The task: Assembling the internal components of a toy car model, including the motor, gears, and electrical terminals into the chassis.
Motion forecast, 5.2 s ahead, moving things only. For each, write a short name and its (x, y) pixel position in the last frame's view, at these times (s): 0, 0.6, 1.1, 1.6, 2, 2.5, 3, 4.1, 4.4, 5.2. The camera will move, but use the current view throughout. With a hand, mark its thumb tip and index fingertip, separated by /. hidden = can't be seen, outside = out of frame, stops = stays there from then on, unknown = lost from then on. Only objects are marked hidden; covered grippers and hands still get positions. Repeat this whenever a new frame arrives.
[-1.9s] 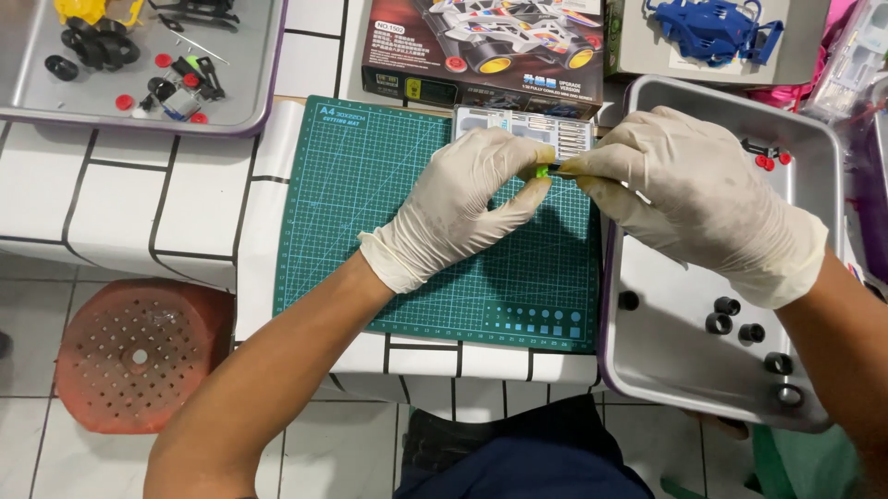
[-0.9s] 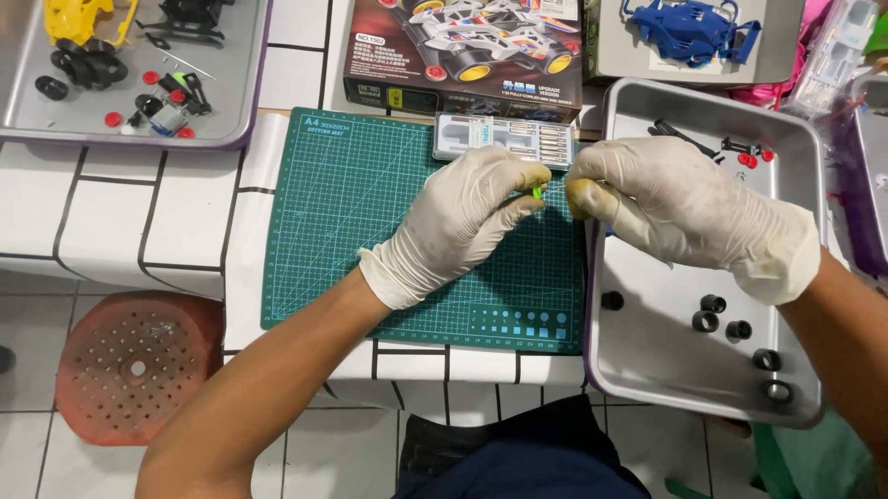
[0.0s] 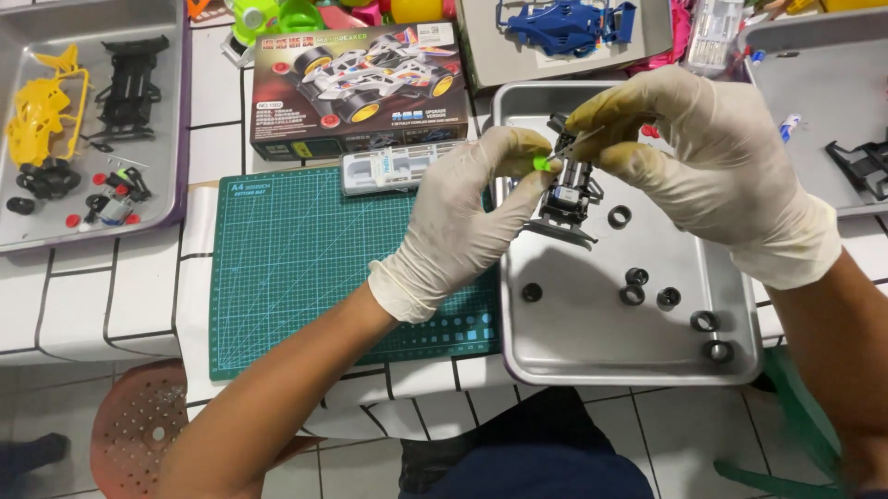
small green gear: (541, 164) (636, 144) (591, 195) (592, 198) (593, 199) (590, 206) (590, 204) (591, 191) (603, 163) (603, 159)
thin metal axle: (562, 151) (639, 132) hidden hidden hidden hidden hidden hidden (583, 156) (588, 157)
black toy car chassis with motor: (570, 190) (567, 181) (568, 179) (576, 176) (578, 173) (579, 169) (578, 166) (587, 158) stops
left hand: (552, 173)/(547, 158) (561, 241)/(564, 149) (568, 227)/(565, 161) (572, 215)/(572, 160) (568, 201)/(566, 167) (574, 187)/(563, 166) (567, 185)/(561, 174) (559, 169)/(556, 168) (561, 153)/(560, 156) (569, 172)/(600, 154)
right hand: (606, 158)/(588, 114) (648, 114)/(640, 112) (591, 183)/(575, 168) (588, 188)/(575, 168) (582, 197)/(566, 175) (578, 203)/(572, 185) (583, 193)/(575, 180) (607, 202)/(596, 186) (602, 180)/(597, 153) (604, 174)/(613, 153)

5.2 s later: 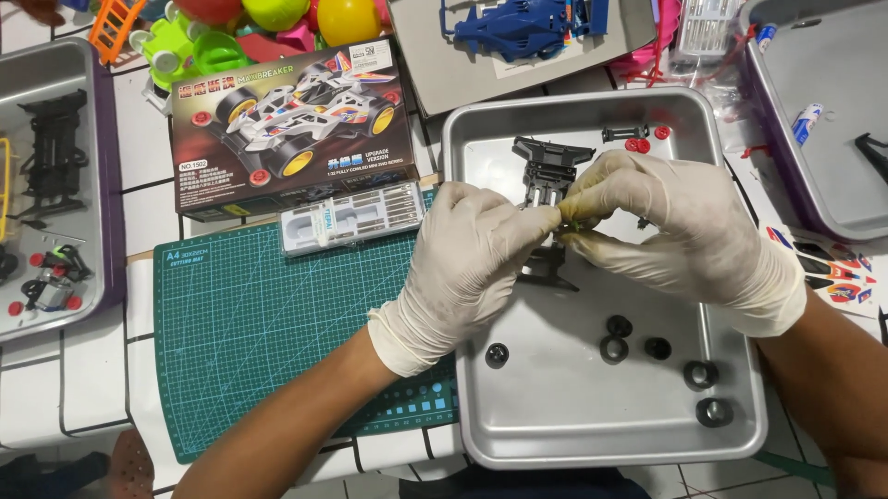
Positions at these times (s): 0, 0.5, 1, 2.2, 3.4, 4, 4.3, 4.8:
small green gear: (563, 212) (559, 215) (554, 241) (548, 271) (552, 270) (550, 276) (549, 279) (554, 274)
thin metal axle: (542, 217) (545, 219) (544, 238) hidden hidden (536, 275) stops
left hand: (523, 232)/(556, 211) (524, 223)/(540, 203) (531, 240)/(536, 241) (525, 273)/(523, 269) (485, 270)/(517, 282) (518, 275)/(511, 260) (517, 274)/(492, 244) (486, 259)/(478, 264)
right hand: (562, 236)/(567, 218) (573, 246)/(570, 165) (585, 182)/(572, 137) (584, 168)/(576, 153) (584, 171)/(576, 154) (582, 171)/(573, 156) (583, 171)/(573, 155) (590, 166)/(582, 149)

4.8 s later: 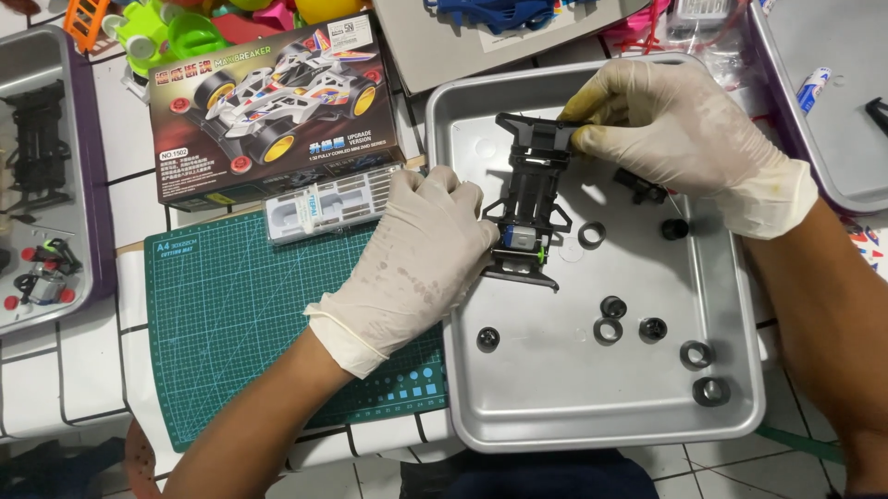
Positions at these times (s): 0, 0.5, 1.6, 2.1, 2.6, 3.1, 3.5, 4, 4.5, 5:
small green gear: (541, 254) (543, 249) (555, 260) (561, 256) (566, 250) (563, 247) (560, 234) (560, 235) (565, 241) (561, 250)
thin metal axle: (516, 252) (518, 248) (531, 260) (536, 255) (540, 249) (537, 247) (532, 236) (531, 232) (537, 240) (535, 250)
black toy car chassis with motor: (530, 197) (534, 193) (541, 202) (545, 197) (550, 193) (547, 190) (552, 177) (549, 176) (552, 178) (547, 186)
left hand: (471, 240)/(463, 245) (481, 246)/(461, 251) (481, 253)/(479, 262) (472, 250)/(481, 257) (467, 243)/(482, 255) (463, 248)/(484, 249) (476, 241)/(482, 241) (494, 227)/(478, 232) (511, 237)/(480, 141) (504, 246)/(520, 190)
right hand: (575, 140)/(566, 121) (584, 131)/(572, 116) (582, 132)/(579, 128) (583, 125)/(583, 114) (588, 117)/(588, 104) (594, 114)/(592, 98) (608, 97)/(606, 83) (606, 96)/(603, 81) (599, 97)/(596, 82) (593, 104)/(594, 87)

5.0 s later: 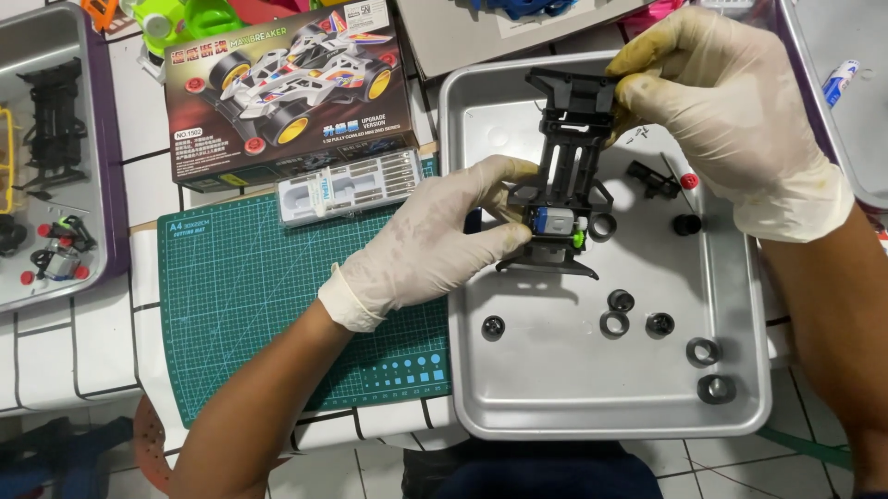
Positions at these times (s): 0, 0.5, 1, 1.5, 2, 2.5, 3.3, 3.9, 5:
small green gear: (579, 238) (594, 239) (603, 246) (599, 252) (569, 168) (566, 160) (566, 160) (568, 167) (560, 158)
thin metal axle: (552, 238) (560, 238) (570, 245) (581, 251) (555, 172) (544, 172) stops
black toy car chassis with motor: (568, 173) (579, 169) (583, 174) (580, 180) (523, 97) (516, 94) (513, 94) (525, 96) (517, 93)
left hand: (522, 232)/(539, 176) (519, 234)/(546, 171) (532, 245)/(555, 176) (543, 250)/(556, 186) (512, 185)/(503, 137) (505, 180)/(493, 133) (495, 171)/(498, 137) (497, 172)/(500, 127) (495, 178)/(494, 124)
right hand: (617, 91)/(619, 72) (630, 87)/(632, 60) (637, 87)/(648, 55) (629, 92)/(642, 61) (654, 64)/(663, 82) (589, 150)/(589, 140) (594, 152)/(590, 142) (586, 166)/(589, 152) (580, 148)/(581, 139)

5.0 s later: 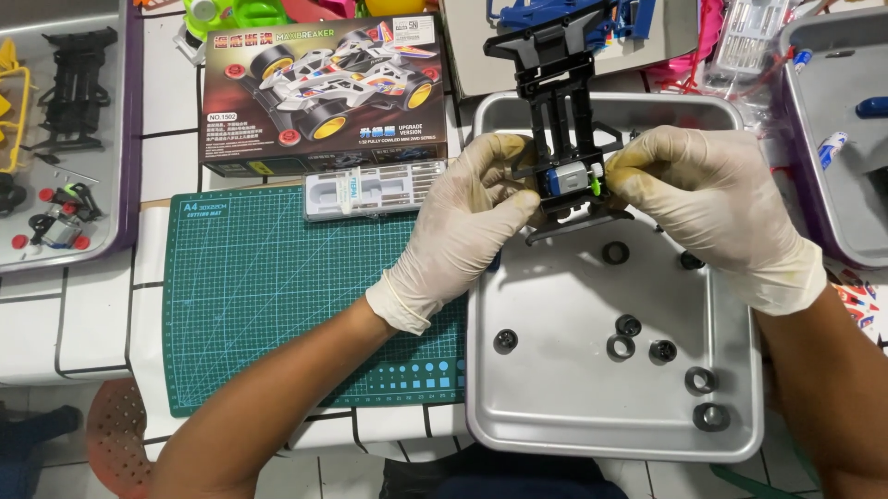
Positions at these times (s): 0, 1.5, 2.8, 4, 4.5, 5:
small green gear: (597, 187) (563, 151) (572, 160) (576, 167) (575, 169) (578, 162)
thin metal axle: (573, 195) (547, 166) (555, 171) stops
black toy car chassis with motor: (563, 122) (510, 111) (527, 108) stops
black wheel hub: (505, 340) (521, 329) (597, 148) stops
left hand: (535, 198)/(539, 147) (529, 173)/(504, 121) (524, 183)/(515, 143) (531, 188)/(521, 150) (531, 191)/(522, 152) (529, 185)/(521, 141)
right hand: (613, 180)/(615, 172) (520, 341)/(515, 323) (592, 169)/(592, 125) (598, 165)/(595, 132) (597, 166)/(588, 136) (596, 164)/(593, 127)

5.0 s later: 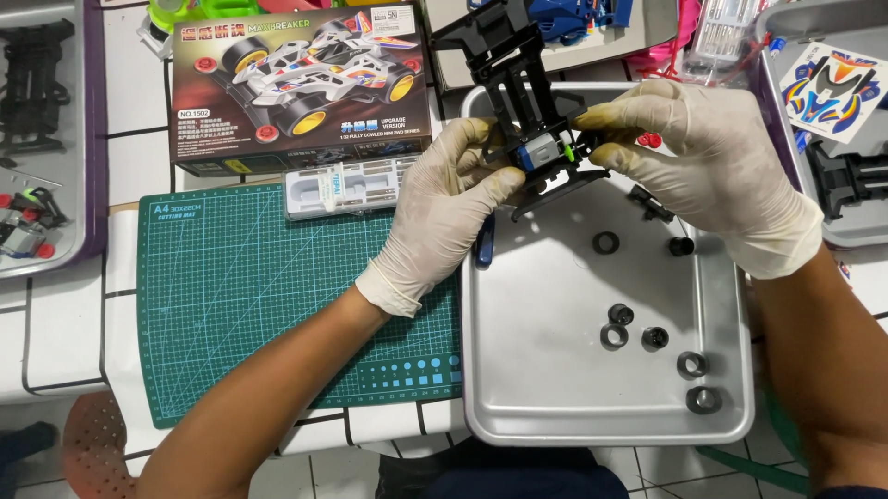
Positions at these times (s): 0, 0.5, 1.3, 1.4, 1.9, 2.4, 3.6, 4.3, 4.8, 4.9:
small green gear: (569, 152) (570, 144) (598, 167) (596, 170) (608, 176) (620, 174) (616, 171) (618, 167) stops
thin metal axle: (551, 164) (552, 160) (577, 188) (572, 188) (584, 198) (594, 198) (593, 198) (589, 188) stops
black toy car chassis with motor: (522, 101) (523, 95) (535, 120) (532, 121) (539, 122) (547, 120) (546, 125) (545, 115) stops
black wheel hub: (590, 140) (590, 135) (612, 156) (613, 156) (633, 152) (638, 156) (630, 156) (636, 152) (640, 146) (642, 145)
left hand: (521, 176)/(511, 132) (521, 177)/(503, 135) (548, 213)/(535, 98) (546, 220)/(520, 85) (548, 233)/(520, 102) (563, 239)/(560, 113) (566, 233)/(548, 113) (555, 216)/(541, 99) (556, 218)/(529, 87) (554, 218)/(530, 91)
right hand: (587, 154)/(583, 116) (597, 146)/(584, 114) (623, 165)/(601, 129) (630, 165)/(605, 129) (649, 161)/(626, 122) (649, 157)/(629, 124) (642, 154)/(623, 125) (648, 152)/(638, 120) (661, 159)/(642, 113) (665, 156)/(645, 111)

